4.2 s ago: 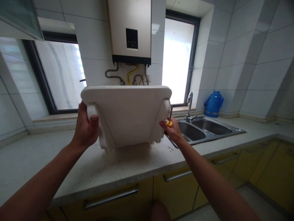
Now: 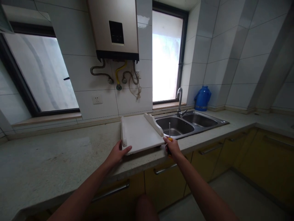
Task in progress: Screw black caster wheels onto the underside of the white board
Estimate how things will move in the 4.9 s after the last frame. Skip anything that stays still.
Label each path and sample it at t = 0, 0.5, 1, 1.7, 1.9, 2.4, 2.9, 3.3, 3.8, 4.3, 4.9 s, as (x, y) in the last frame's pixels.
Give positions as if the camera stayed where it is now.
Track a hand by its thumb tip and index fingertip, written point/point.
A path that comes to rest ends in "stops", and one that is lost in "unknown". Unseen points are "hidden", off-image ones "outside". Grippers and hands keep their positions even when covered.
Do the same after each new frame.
white board with caster wheels: (140, 132) (148, 129) stops
yellow and black screwdriver: (170, 139) (177, 137) (142, 145) (114, 134) (116, 133) (112, 133) (110, 133) stops
white scalloped side rail: (123, 131) (132, 128) stops
left hand: (134, 145)/(128, 140) (141, 139)/(135, 135) (103, 136)/(104, 139) (103, 128)/(112, 130) (105, 130)/(112, 130) (108, 131)/(112, 135) (107, 131)/(110, 135) (107, 131)/(110, 135) stops
right hand: (163, 136)/(163, 137) (171, 133)/(171, 134) (136, 141)/(137, 139) (109, 132)/(114, 129) (111, 130)/(115, 128) (108, 130)/(114, 126) (103, 132)/(103, 134) stops

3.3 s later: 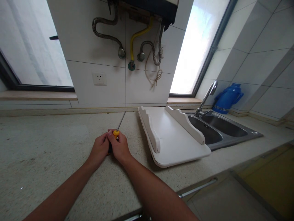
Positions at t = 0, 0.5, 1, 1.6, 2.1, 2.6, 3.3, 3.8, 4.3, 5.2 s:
white board with caster wheels: (173, 135) (173, 135) (173, 135) (173, 135) (173, 135) (172, 134) (141, 132) (105, 128) (103, 127) (107, 127)
yellow and black screwdriver: (116, 133) (116, 133) (116, 133) (116, 133) (119, 135) (150, 123) (133, 128) (140, 129) (142, 130) (151, 130)
white scalloped side rail: (149, 129) (149, 129) (149, 129) (149, 129) (149, 129) (148, 131) (126, 133) (105, 136) (106, 135) (109, 132)
left hand: (115, 131)/(117, 135) (116, 131)/(116, 136) (114, 131)/(116, 137) (115, 133)/(116, 137) (108, 131)/(110, 134) (109, 132)/(112, 134) (99, 129)/(98, 126) (106, 133)/(106, 126) (116, 132)/(107, 126) (103, 128)/(98, 125)
right hand: (108, 131)/(108, 131) (108, 131)/(108, 130) (108, 132)/(109, 130) (108, 132)/(110, 131) (115, 131)/(118, 130) (145, 128)/(150, 125) (127, 138)/(133, 133) (136, 135)/(142, 130) (137, 134)/(142, 129) (143, 128)/(147, 125)

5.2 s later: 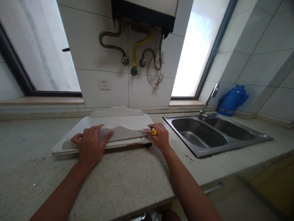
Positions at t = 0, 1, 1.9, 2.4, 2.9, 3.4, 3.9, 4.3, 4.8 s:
white board with caster wheels: (110, 129) (110, 130) (111, 132) (118, 133) (114, 132) stops
yellow and black screwdriver: (153, 132) (152, 136) (152, 135) (158, 135) (156, 136) (156, 135) (159, 134) (160, 132) (159, 132)
white scalloped side rail: (113, 134) (110, 136) (110, 131) (110, 127) (60, 144) outside outside stops
dark screw: hidden hidden hidden hidden (66, 180) (66, 180) (59, 184) hidden hidden
left hand: (107, 130)/(103, 127) (88, 128)/(89, 137) (89, 128)/(90, 131) (98, 130)/(87, 130) unknown
right hand: (145, 130)/(148, 128) (144, 133)/(148, 130) (144, 130)/(148, 126) (152, 127)/(156, 121) (150, 127)/(154, 124) (150, 127)/(153, 125) (154, 125)/(156, 123) (156, 124)/(158, 123) (156, 124)/(158, 123)

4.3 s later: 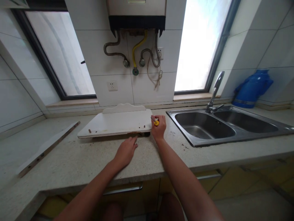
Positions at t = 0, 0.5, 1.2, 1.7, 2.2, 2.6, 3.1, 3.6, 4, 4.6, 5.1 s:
dark screw: hidden hidden hidden (81, 147) (76, 134) (83, 123) (94, 129) (94, 129) hidden hidden hidden
left hand: (135, 144)/(137, 138) (138, 139)/(139, 138) (136, 142)/(137, 143) (85, 146)/(86, 146) (74, 134)/(75, 134) (84, 124)/(85, 121) (94, 128)/(94, 127) (95, 128)/(97, 128) (96, 130)/(96, 133) (95, 136)/(96, 133) (94, 135)/(98, 132)

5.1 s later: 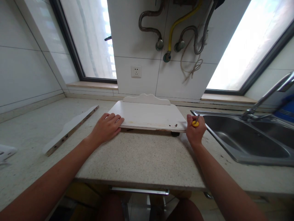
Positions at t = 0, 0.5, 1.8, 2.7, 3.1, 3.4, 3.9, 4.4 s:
dark screw: hidden hidden hidden (168, 118) (171, 123) (171, 123) hidden hidden
left hand: (119, 126)/(122, 122) (121, 120)/(123, 121) (130, 140)/(132, 135) (168, 119)/(170, 116) (171, 121)/(171, 121) (171, 120)/(170, 121) (166, 126)/(171, 128) (171, 131)/(172, 126)

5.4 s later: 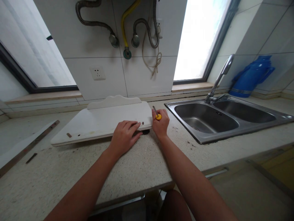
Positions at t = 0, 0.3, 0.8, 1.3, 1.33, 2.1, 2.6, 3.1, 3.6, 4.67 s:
dark screw: hidden hidden hidden (81, 123) (71, 122) hidden hidden hidden outside outside
left hand: (140, 132)/(141, 124) (142, 133)/(142, 122) (135, 126)/(138, 116) (83, 124)/(84, 116) (72, 126)/(73, 117) (15, 168)/(26, 161) (27, 155)/(22, 151) (31, 154)/(35, 157) (29, 141)/(44, 137) (52, 144)/(55, 133)

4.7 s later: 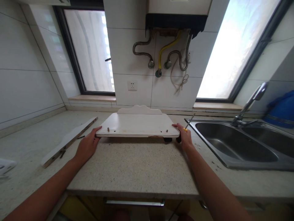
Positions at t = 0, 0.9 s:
left hand: (99, 135)/(100, 127) (94, 127)/(95, 121)
right hand: (177, 122)/(175, 124) (185, 119)/(183, 118)

